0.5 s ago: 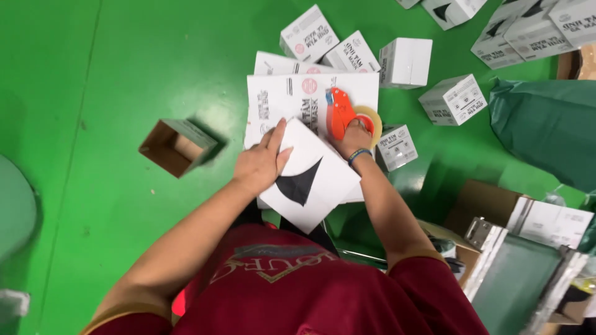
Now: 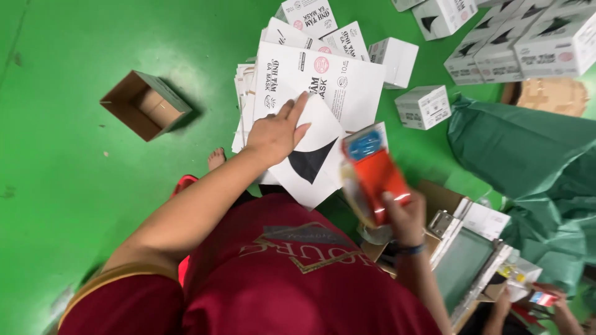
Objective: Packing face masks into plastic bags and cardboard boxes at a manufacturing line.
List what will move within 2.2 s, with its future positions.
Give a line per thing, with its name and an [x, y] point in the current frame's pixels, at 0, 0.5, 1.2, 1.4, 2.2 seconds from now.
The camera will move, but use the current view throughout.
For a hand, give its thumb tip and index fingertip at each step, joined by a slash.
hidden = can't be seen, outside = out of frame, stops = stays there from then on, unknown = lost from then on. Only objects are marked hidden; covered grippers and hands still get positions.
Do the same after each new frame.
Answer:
orange tape dispenser: [374, 177] [348, 185] [336, 189] [330, 184] [330, 176]
left hand: [307, 127]/[303, 94] [315, 127]/[304, 107] [295, 123]/[291, 126] [281, 109]/[274, 113] [306, 120]/[299, 85]
right hand: [385, 193]/[382, 188] [355, 203]/[357, 194] [341, 209]/[347, 198] [334, 201]/[342, 202] [333, 188]/[346, 194]

